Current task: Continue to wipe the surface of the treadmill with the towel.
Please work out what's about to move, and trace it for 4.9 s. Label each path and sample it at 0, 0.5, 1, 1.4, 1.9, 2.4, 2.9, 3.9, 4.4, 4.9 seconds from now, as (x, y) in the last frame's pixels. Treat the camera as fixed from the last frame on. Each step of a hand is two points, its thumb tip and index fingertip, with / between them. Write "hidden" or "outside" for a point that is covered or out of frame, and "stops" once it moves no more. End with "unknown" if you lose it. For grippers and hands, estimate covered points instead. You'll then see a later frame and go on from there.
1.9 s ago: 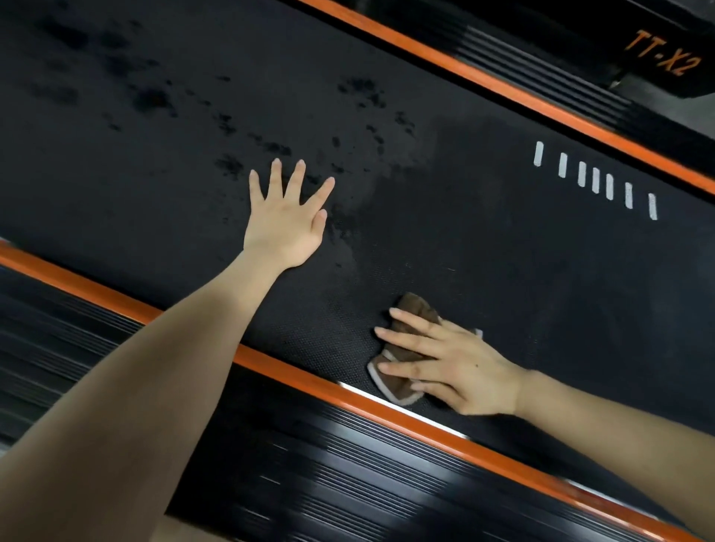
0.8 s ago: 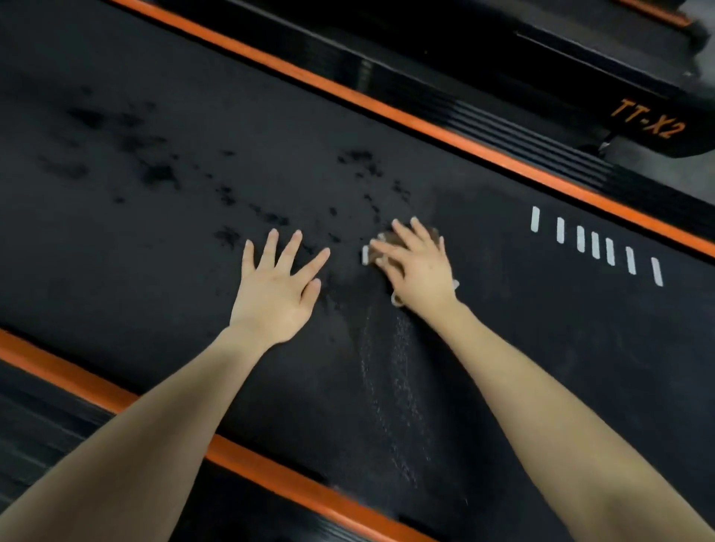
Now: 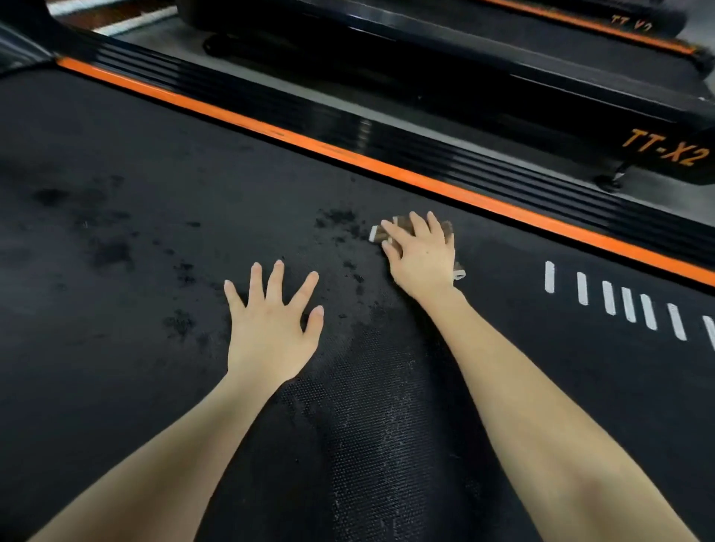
brown towel with white trim: (416, 239) (415, 216) (459, 226) (570, 257) (416, 233) (371, 241) (374, 344) (370, 335) (298, 358) (311, 300)
left hand: (320, 307)/(312, 268) (320, 304)/(311, 270) (316, 302)/(306, 270) (317, 307)/(304, 273) (317, 304)/(309, 269) (310, 301)/(309, 268) (289, 340)/(291, 304) (176, 347)/(195, 294) (186, 344)/(197, 298) (179, 344)/(193, 292)
right hand: (387, 244)/(384, 228) (404, 226)/(383, 207) (451, 232)/(445, 208) (551, 263)/(541, 236) (405, 245)/(387, 225) (362, 250)/(343, 234) (356, 366)/(344, 350) (347, 352)/(343, 333) (273, 375)/(276, 351) (285, 315)/(285, 297)

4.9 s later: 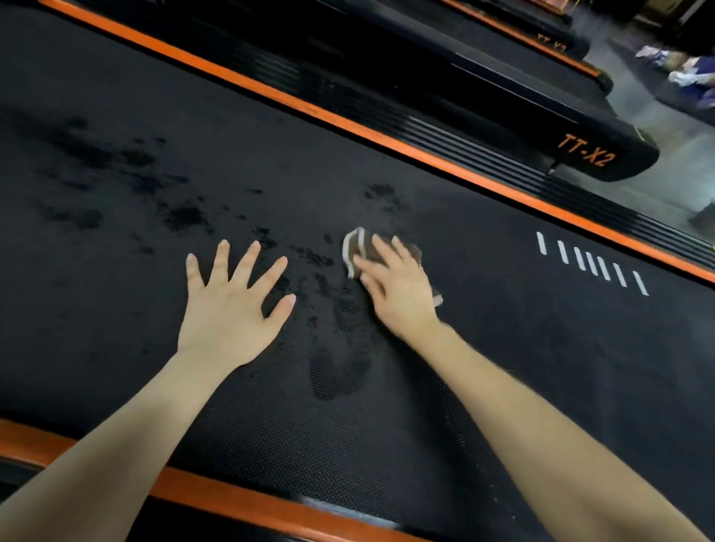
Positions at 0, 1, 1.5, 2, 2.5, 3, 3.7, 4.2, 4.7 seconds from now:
brown towel with white trim: (384, 259) (427, 317) (435, 428) (484, 495) (478, 465) (356, 291) (384, 218) (403, 202) (397, 225)
left hand: (292, 295)/(280, 252) (292, 297)/(280, 253) (291, 293)/(280, 253) (291, 294)/(279, 254) (292, 294)/(278, 253) (291, 291)/(279, 249) (312, 257)/(303, 221) (306, 265)/(293, 245) (351, 217)/(344, 190)
right hand: (364, 272)/(356, 258) (400, 332)/(391, 320) (420, 456)/(388, 435) (505, 534)/(460, 518) (448, 490)/(423, 454) (320, 275)/(310, 263) (370, 223)/(357, 211) (385, 198)/(377, 192) (392, 243)/(372, 230)

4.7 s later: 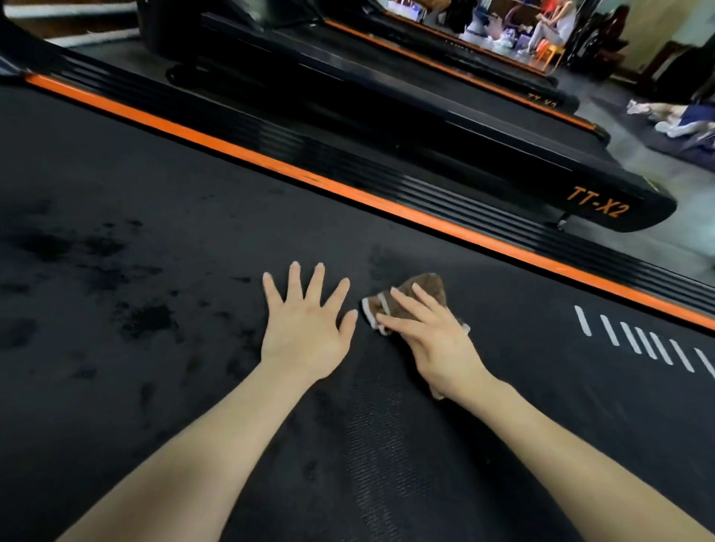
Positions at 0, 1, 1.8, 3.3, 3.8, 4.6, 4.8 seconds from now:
brown towel with white trim: (411, 311) (429, 255) (372, 290) (314, 345) (322, 303) outside outside
left hand: (356, 306)/(347, 270) (355, 310)/(344, 272) (279, 334)/(266, 295) (239, 346)/(233, 298) (235, 339)/(231, 298) (133, 448)/(149, 382) (124, 445)/(147, 386)
right hand: (407, 333)/(381, 317) (421, 264)/(395, 233) (389, 314)/(362, 297) (313, 356)/(296, 340) (315, 301)/(300, 285) outside (221, 464)/(187, 457)

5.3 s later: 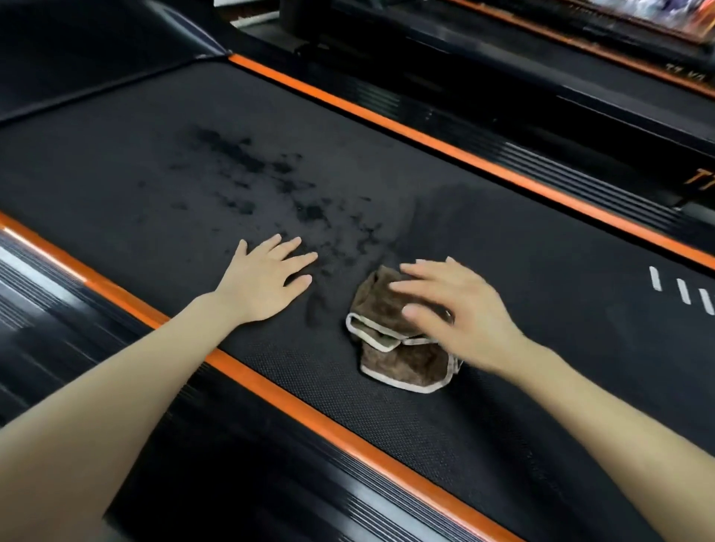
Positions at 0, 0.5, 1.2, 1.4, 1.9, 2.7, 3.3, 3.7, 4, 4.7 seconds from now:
brown towel with white trim: (402, 331) (411, 363) (414, 406) (546, 460) (428, 359) (383, 265) (376, 247) (385, 290) (381, 299) (382, 286)
left hand: (310, 274)/(316, 248) (308, 277)/(315, 250) (304, 273)/(312, 247) (304, 272)/(310, 247) (308, 261)/(310, 241) (317, 240)/(321, 216) (319, 239)/(324, 215) (319, 237)/(321, 213) (321, 239)/(322, 213) (346, 208)/(353, 188)
right hand: (404, 306)/(391, 282) (399, 383)/(384, 361) (401, 430)/(382, 400) (555, 488)/(517, 448) (392, 394)/(390, 334) (369, 272)/(358, 258) (371, 259)/(353, 241) (381, 304)/(363, 280) (360, 314)/(360, 285) (353, 303)/(352, 281)

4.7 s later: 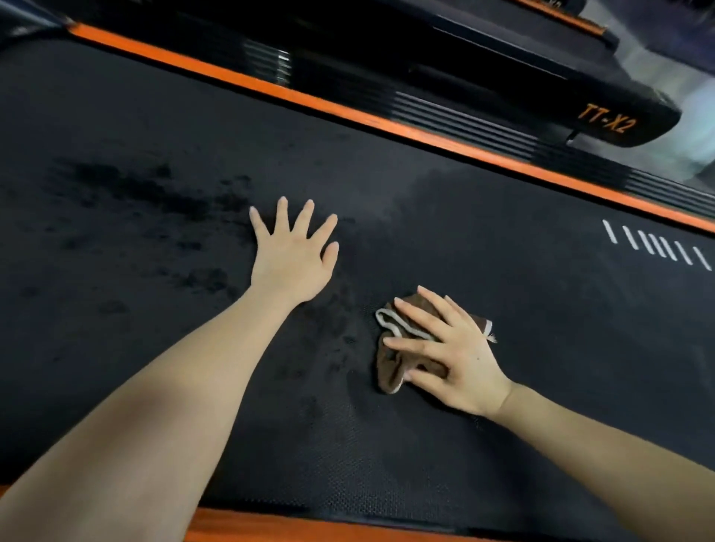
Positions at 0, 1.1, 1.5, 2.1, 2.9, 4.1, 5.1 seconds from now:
brown towel with white trim: (422, 338) (385, 183) (472, 183) (463, 174) (374, 177) (359, 237) (288, 338)
left hand: (337, 241)/(332, 211) (332, 246)/(323, 225) (333, 246)/(324, 223) (332, 246)/(322, 223) (335, 246)/(325, 221) (280, 217)/(272, 186) (135, 278)/(136, 239)
right hand: (397, 368)/(383, 338) (359, 190)/(361, 167) (453, 174)/(450, 171) (446, 162)/(441, 163) (357, 177)/(347, 164) (338, 248)/(326, 239) (275, 391)/(256, 346)

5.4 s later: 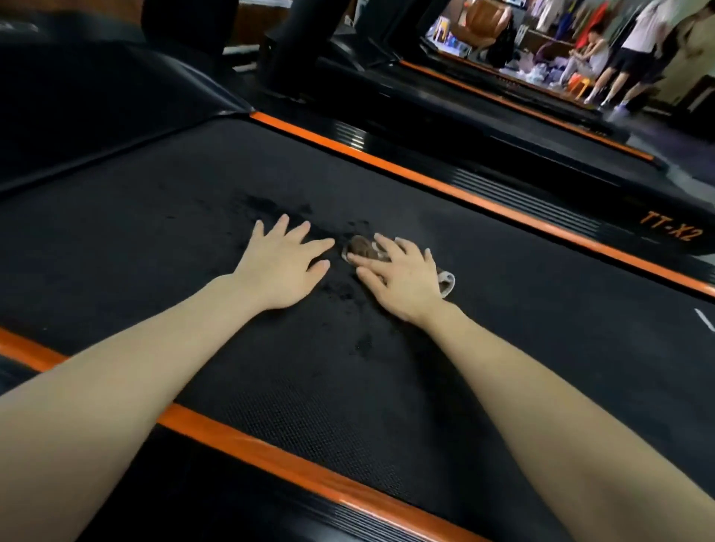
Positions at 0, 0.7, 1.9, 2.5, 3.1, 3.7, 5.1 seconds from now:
brown towel with white trim: (391, 264) (393, 320) (392, 297) (422, 232) (400, 231) (405, 294) (469, 427)
left hand: (327, 257)/(332, 231) (329, 242)/(328, 222) (339, 234)/(342, 214) stops
right hand: (357, 267)/(347, 255) (358, 338)/(360, 302) (367, 289)/(373, 264) (396, 224)/(393, 219) (377, 230)/(369, 224) (380, 299)/(367, 291) (404, 415)/(389, 391)

